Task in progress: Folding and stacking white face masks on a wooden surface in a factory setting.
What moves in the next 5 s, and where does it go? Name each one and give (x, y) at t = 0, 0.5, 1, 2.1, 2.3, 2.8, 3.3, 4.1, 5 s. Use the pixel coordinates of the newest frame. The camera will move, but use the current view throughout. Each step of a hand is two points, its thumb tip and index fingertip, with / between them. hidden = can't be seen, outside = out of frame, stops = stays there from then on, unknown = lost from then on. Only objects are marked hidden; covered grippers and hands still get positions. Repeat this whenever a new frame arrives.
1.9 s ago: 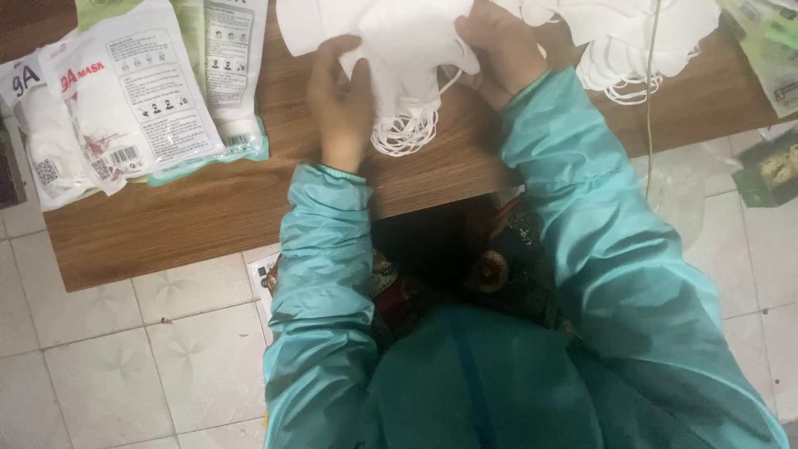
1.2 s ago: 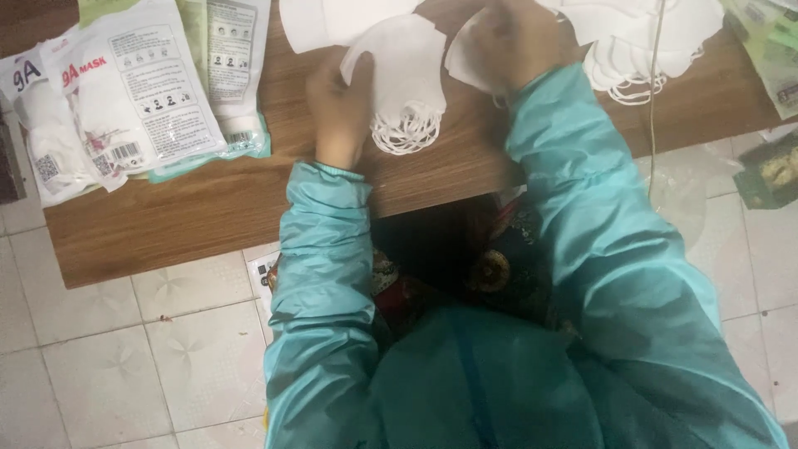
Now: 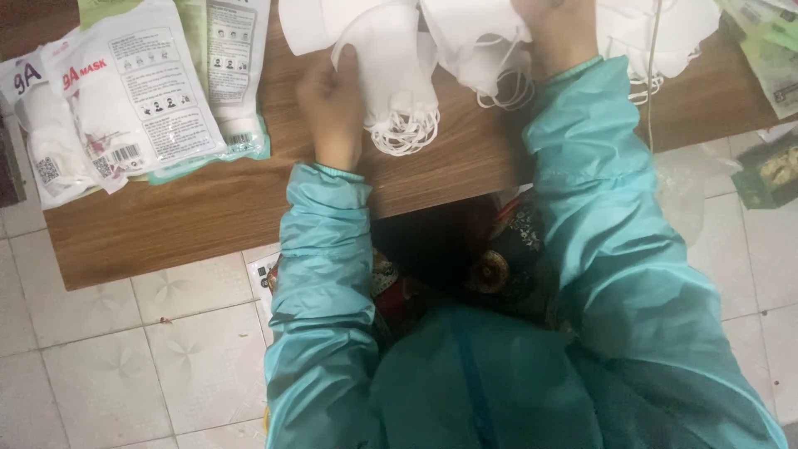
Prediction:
thick stack of white masks: (394, 77) (404, 95) (405, 95) (398, 75) (397, 82) (401, 83) (402, 74) (399, 77) (404, 93)
white folded mask: (474, 31) (418, 35) (408, 45) hidden hidden hidden hidden hidden hidden
white folded mask: hidden hidden hidden hidden (454, 36) (401, 48) hidden hidden hidden
white folded mask: hidden hidden hidden hidden hidden (505, 25) (475, 46) (475, 52) (410, 43)
left hand: (349, 49)/(362, 53) (363, 46)/(374, 31) (360, 49)/(380, 50) (350, 49)/(363, 33) (353, 49)/(367, 33) (357, 49)/(367, 32) (358, 49)/(370, 35) (358, 62)/(349, 28) (371, 43)/(374, 45)
right hand: (514, 10)/(533, 8) (454, 25)/(462, 26) (444, 37)/(450, 33) unknown

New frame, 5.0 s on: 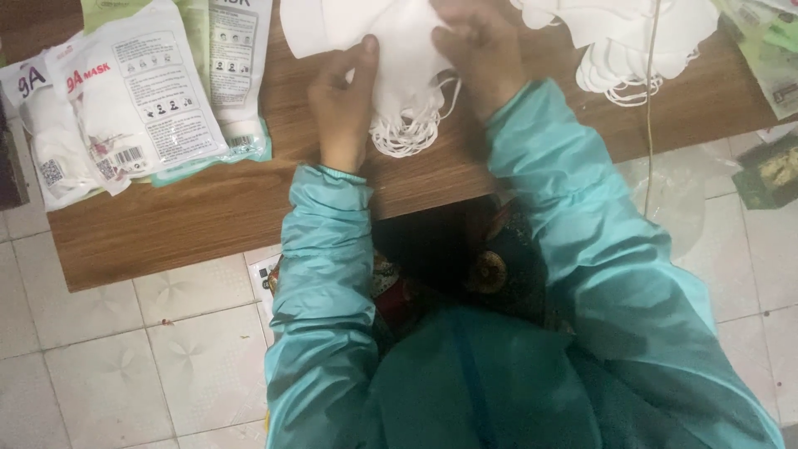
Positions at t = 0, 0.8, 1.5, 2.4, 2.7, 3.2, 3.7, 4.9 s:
thick stack of white masks: (404, 95) (376, 92) (467, 52) (499, 27) (502, 20) outside stops
small stack of white masks: hidden (286, 47) (332, 53) (371, 86) (402, 99) (422, 71) (446, 79) (392, 60)
white folded mask: hidden hidden hidden hidden hidden (496, 53) (472, 58) hidden
left hand: (371, 46)/(374, 47) (248, 48)/(255, 38) (283, 37)/(293, 32) (337, 72)/(347, 69) (366, 74)/(373, 72) (401, 50)/(408, 51) (438, 28)/(437, 13) (363, 44)/(364, 36)
right hand: (436, 32)/(437, 15) (374, 118)/(370, 70) (463, 53)/(478, 41) (477, 59)/(497, 20) (486, 53)/(506, 13) (533, 32)/(536, 29) (501, 26)/(511, 25) (475, 63)/(508, 15)

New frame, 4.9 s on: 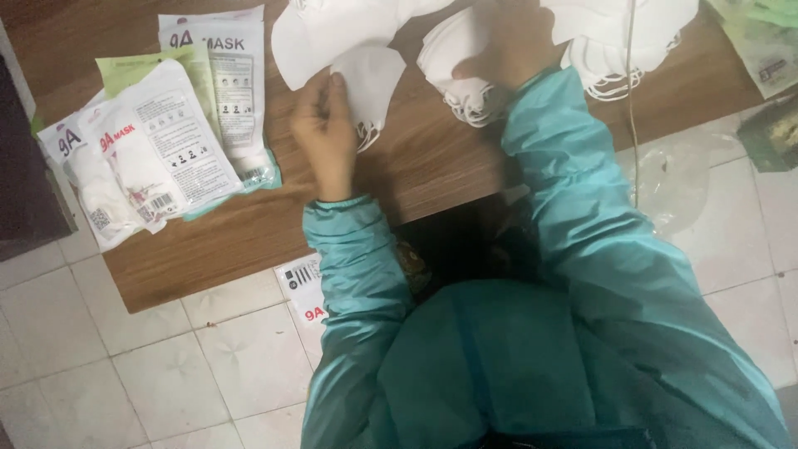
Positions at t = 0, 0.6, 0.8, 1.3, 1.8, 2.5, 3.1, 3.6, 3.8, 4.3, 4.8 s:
small stack of white masks: (368, 87) (373, 106) (386, 108) (398, 101) (368, 91) (367, 91) (384, 104) (391, 106) (393, 107) (375, 93) (370, 91)
white folded mask: hidden (428, 73) (410, 87) hidden hidden hidden hidden hidden hidden hidden hidden
white folded mask: hidden hidden hidden hidden hidden (453, 61) (407, 88) hidden hidden hidden hidden
left hand: (337, 78)/(338, 68) (349, 85)/(350, 72) (359, 86)/(359, 73) (372, 87)/(369, 69) (331, 89)/(325, 73) (334, 86)/(329, 74) (357, 87)/(354, 74) (360, 91)/(358, 75) (362, 91)/(357, 71) (351, 95)/(353, 75) (344, 86)/(341, 73)
right hand: (456, 67)/(484, 13) (454, 36)/(453, 35) (437, 56)/(439, 51) (425, 65)/(428, 59) (454, 62)/(480, 3) (491, 25)/(491, 26) (445, 54)/(447, 52) (418, 72)/(423, 41) (411, 86)/(409, 54) (449, 40)/(456, 24) (454, 65)/(485, 8)

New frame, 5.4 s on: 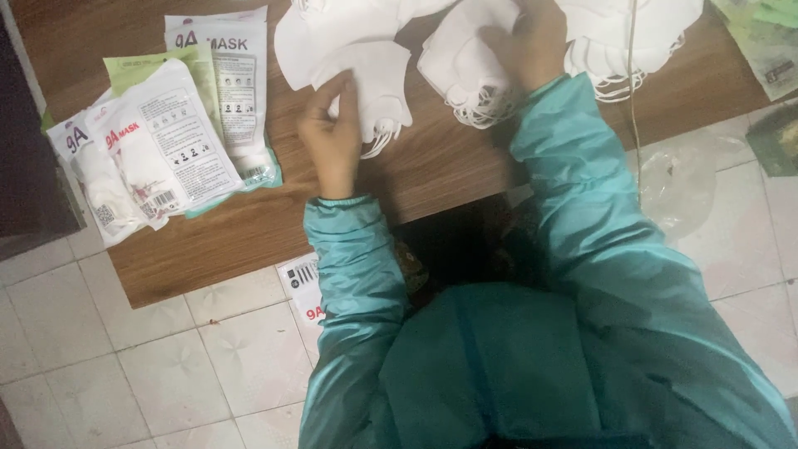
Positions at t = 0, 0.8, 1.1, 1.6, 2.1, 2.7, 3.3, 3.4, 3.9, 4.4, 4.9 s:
small stack of white masks: (374, 90) (389, 99) (389, 92) (384, 89) (383, 92) (398, 102) (394, 95) (393, 95) (392, 91) (386, 90) (393, 93)
white folded mask: (469, 50) (402, 77) hidden hidden hidden hidden hidden hidden hidden hidden hidden
white folded mask: hidden hidden hidden hidden (456, 56) (408, 77) hidden hidden hidden hidden hidden
left hand: (351, 83)/(349, 73) (355, 84)/(363, 78) (348, 85)/(350, 74) (342, 92)/(350, 70) (352, 82)/(354, 71) (366, 85)/(366, 73) (355, 84)/(357, 75) (356, 84)/(356, 75) (355, 83)/(353, 75) (349, 82)/(351, 73) (353, 82)/(357, 74)
right hand: (486, 27)/(500, 15) (445, 41)/(453, 26) (467, 53)/(492, 7) (483, 38)/(494, 26) (488, 15)/(492, 30) (470, 28)/(480, 13) (461, 61)/(510, 0) (459, 64)/(499, 15) (476, 36)/(494, 23) (490, 6)/outside (473, 20)/(467, 8)

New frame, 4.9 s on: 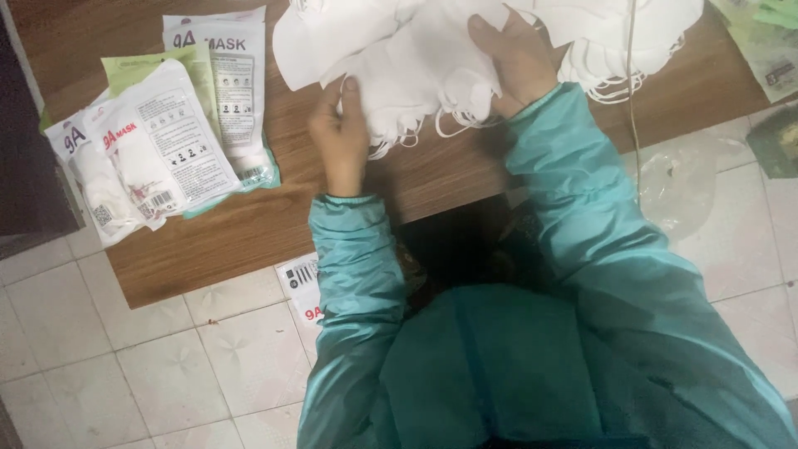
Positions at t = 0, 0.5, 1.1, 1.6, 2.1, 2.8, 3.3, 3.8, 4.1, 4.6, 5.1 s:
small stack of white masks: (391, 92) (409, 99) (404, 99) (416, 91) (398, 90) (392, 89) (398, 90) (393, 89) (399, 98) (407, 94) (413, 90)
white folded mask: (451, 52) (426, 63) hidden hidden hidden hidden hidden hidden hidden hidden hidden
white folded mask: hidden hidden (446, 44) (424, 65) hidden hidden hidden hidden hidden hidden hidden
white folded mask: hidden hidden hidden hidden hidden hidden (476, 35) (478, 27) (435, 54) (417, 65) (417, 69)
left hand: (351, 81)/(355, 74) (360, 80)/(375, 67) (368, 82)/(375, 72) (365, 80)/(379, 65) (360, 83)/(364, 70) (352, 82)/(355, 67) (365, 80)/(368, 69) (363, 82)/(358, 69) (366, 80)/(369, 65) (366, 77)/(375, 61) (367, 74)/(382, 76)
right hand: (472, 19)/(465, 7) (446, 38)/(439, 29) (478, 8)/outside (441, 41)/(444, 29) (464, 22)/(467, 14) (463, 59)/(500, 8) outside/(518, 8) outside (480, 26)/outside (458, 37)/(452, 15) (453, 40)/(450, 2)

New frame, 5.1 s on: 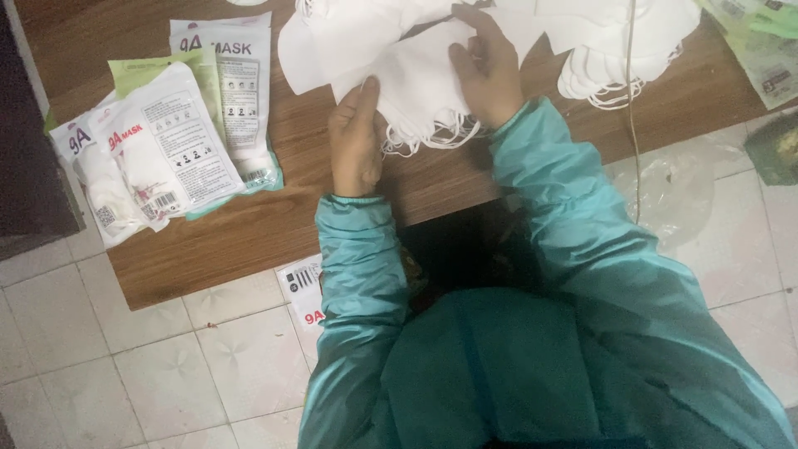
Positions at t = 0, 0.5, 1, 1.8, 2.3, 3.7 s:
small stack of white masks: (416, 95) (417, 94) (419, 94) (419, 99) (388, 91) (390, 97)
left hand: (372, 79)/(387, 81) (365, 84)/(376, 80) (365, 82)/(381, 71) (411, 86)/(363, 43) (359, 94)/(354, 71) (372, 77)/(395, 83)
right hand: (456, 47)/(454, 10) (467, 39)/(457, 28) (474, 18)/(469, 25) (437, 55)/(446, 25) (466, 64)/(486, 6) (412, 112)/(397, 88)

